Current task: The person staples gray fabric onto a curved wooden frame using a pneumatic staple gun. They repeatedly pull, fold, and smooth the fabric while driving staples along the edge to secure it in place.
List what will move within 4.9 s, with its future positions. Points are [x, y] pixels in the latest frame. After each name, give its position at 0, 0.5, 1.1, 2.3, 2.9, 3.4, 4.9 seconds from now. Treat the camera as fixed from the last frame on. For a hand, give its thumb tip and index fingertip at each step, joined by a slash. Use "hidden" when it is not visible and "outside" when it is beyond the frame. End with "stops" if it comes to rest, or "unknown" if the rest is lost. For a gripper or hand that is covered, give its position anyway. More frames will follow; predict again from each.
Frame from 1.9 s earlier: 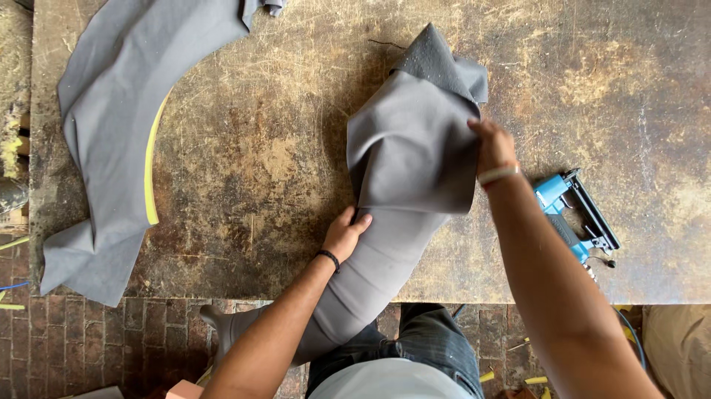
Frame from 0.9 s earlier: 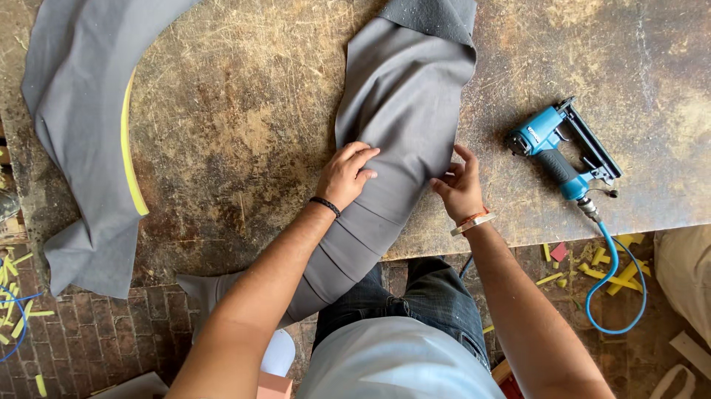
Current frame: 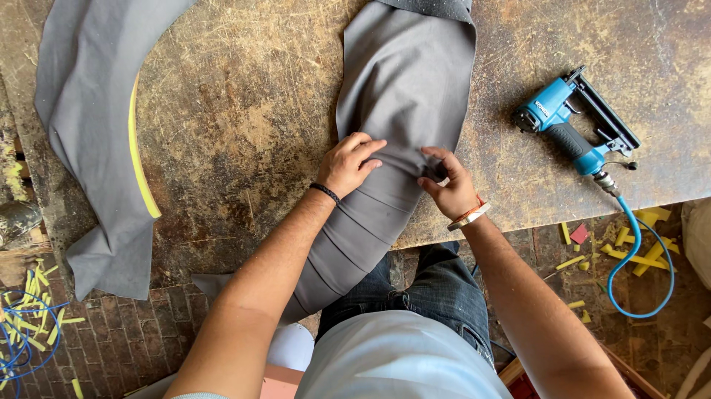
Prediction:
curved wooden frame with gray fabric: [375, 205] [377, 200] [382, 201] [373, 196] [372, 199] [375, 197] [374, 189]
left hand: [380, 164]/[382, 143] [374, 159]/[373, 149] [365, 162]/[370, 152] [338, 95]/[318, 81] [378, 155]/[379, 136] [377, 149]/[373, 144] [390, 182]/[377, 150]
right hand: [420, 181]/[425, 151] [424, 178]/[444, 138] [434, 182]/[429, 164] [435, 127]/[448, 116] [427, 155]/[430, 144] [432, 154]/[458, 130] [427, 168]/[429, 159]

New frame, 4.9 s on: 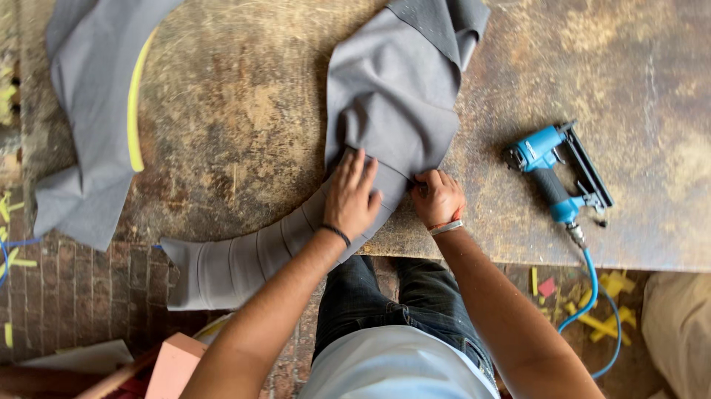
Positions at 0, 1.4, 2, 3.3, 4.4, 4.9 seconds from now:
curved wooden frame with gray fabric: [361, 194] [318, 158] [291, 114] [290, 123] [285, 117] [291, 117]
blue pneumatic staple gun: [555, 172] [555, 172] [555, 172] [555, 172] [348, 85] [384, 100]
left hand: [378, 191]/[372, 158] [287, 226]/[296, 159] [323, 97]/[330, 58] [329, 73]/[318, 54] [310, 75]/[306, 42] [320, 93]/[315, 35]
right hand: [416, 186]/[420, 177] [395, 97]/[393, 90] [353, 41]/[343, 51] [334, 86]/[326, 91] [353, 115]/[352, 103] [377, 122]/[385, 110]

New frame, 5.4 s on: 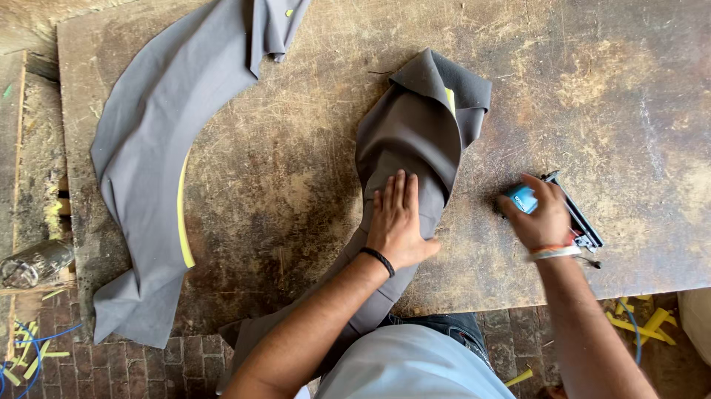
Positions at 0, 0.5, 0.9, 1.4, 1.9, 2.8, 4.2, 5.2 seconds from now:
curved wooden frame with gray fabric: [383, 244] [378, 255] [391, 255] [380, 265] [379, 260] [407, 255] [400, 255] [407, 258]
left hand: [431, 240]/[408, 171] [416, 279]/[407, 224] [393, 251]/[405, 227] [365, 225]/[362, 201] [365, 226]/[362, 217] [405, 226]/[401, 222] [381, 219]/[382, 223] [405, 189]/[409, 189]
right hand: [501, 202]/[526, 176] [457, 121]/[473, 101] [447, 209]/[448, 197] [386, 257]/[393, 222] [376, 256]/[376, 223] [418, 247]/[432, 213] [413, 254]/[406, 244] [416, 304]/[426, 237]

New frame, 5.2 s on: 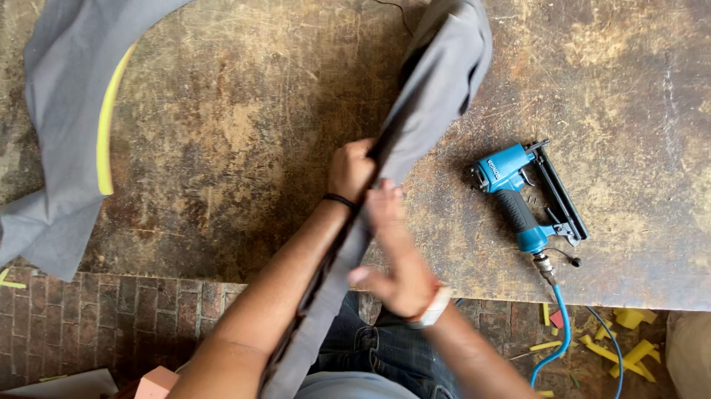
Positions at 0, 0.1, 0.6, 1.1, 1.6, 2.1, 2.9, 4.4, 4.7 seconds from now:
curved wooden frame with gray fabric: [361, 227] [376, 226] [407, 222] [420, 233] [388, 207] [340, 212] [337, 225] stops
blue pneumatic staple gun: [524, 196] [524, 196] [538, 216] [441, 183] [565, 181] [553, 198] [538, 210] stops
left hand: [377, 153]/[383, 155] [383, 158]/[387, 156] [410, 170]/[417, 164] [431, 162]/[425, 169] [368, 146]/[374, 133] [304, 156]/[303, 148] [323, 228]/[312, 223] [324, 177]/[322, 161] [363, 124]/[353, 116]
right hand: [352, 275]/[379, 199] [451, 213]/[478, 176] [534, 243]/[552, 239] [444, 202]/[471, 199] [551, 207]/[574, 204] [527, 215]/[559, 183] [401, 45]/[422, 33] [436, 193]/[456, 181] [427, 180]/[432, 178]

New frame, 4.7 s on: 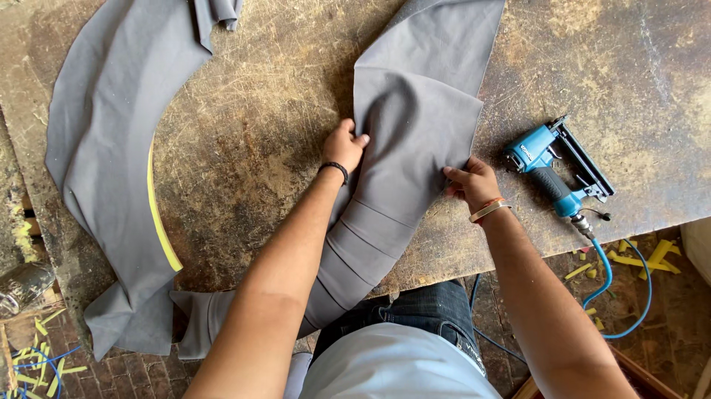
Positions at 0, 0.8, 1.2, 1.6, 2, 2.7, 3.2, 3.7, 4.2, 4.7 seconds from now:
curved wooden frame with gray fabric: [375, 227] [376, 222] [379, 223] [374, 224] [375, 226] [382, 222] [369, 211] [328, 185] [309, 177] [297, 167]
left hand: [370, 132]/[357, 126] [365, 153]/[353, 157] [377, 174]/[380, 158] [372, 175]/[373, 172] [370, 175]/[370, 174] [388, 167]/[360, 157] [379, 142]/[386, 151] [370, 122]/[374, 134] [346, 140]/[375, 88] [354, 94]/[361, 104]
right hand: [444, 167]/[447, 163] [433, 192]/[434, 178] [434, 193]/[432, 180] [436, 197]/[437, 187] [437, 197]/[439, 191] [437, 198]/[439, 192] [439, 184]/[442, 179] [391, 143]/[396, 142] [401, 117]/[382, 129] [370, 114]/[362, 129]

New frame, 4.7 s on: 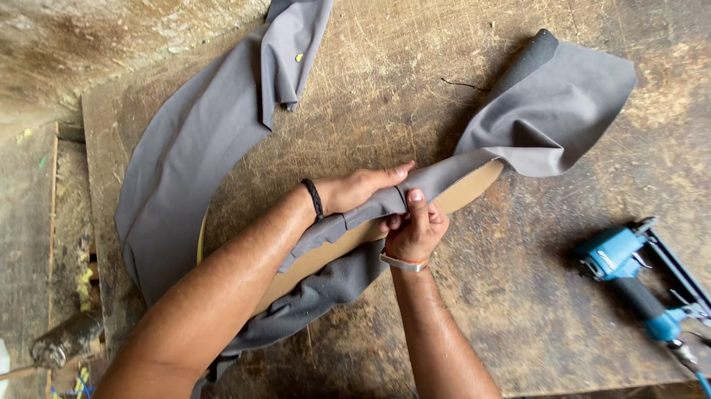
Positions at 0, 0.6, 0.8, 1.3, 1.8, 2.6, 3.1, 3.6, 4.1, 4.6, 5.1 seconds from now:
curved wooden frame with gray fabric: [339, 238] [359, 238] [368, 229] [358, 224] [363, 223] [363, 230] [372, 258] [394, 285] [387, 290] [392, 299] [402, 306]
blue pneumatic staple gun: [642, 277] [642, 277] [642, 277] [574, 236] [478, 290] [471, 285] [553, 246] [628, 249] [643, 269] stops
left hand: [403, 171]/[409, 176] [424, 190]/[408, 185] [421, 194]/[410, 174] [407, 184]/[410, 142] [398, 183]/[412, 143] [394, 189]/[411, 148] [426, 239]/[414, 179] [446, 288]/[427, 233] [426, 286]/[416, 244] [407, 267]/[390, 238] [397, 235]/[413, 237]
right hand: [418, 192]/[409, 206] [430, 193]/[411, 199] [471, 216]/[483, 203] [539, 230]/[570, 210] [447, 240]/[444, 222] [440, 242]/[436, 227] [524, 244]/[535, 229] [564, 241]/[584, 216] [427, 284]/[428, 242] [426, 297]/[415, 253] [429, 322]/[429, 263]

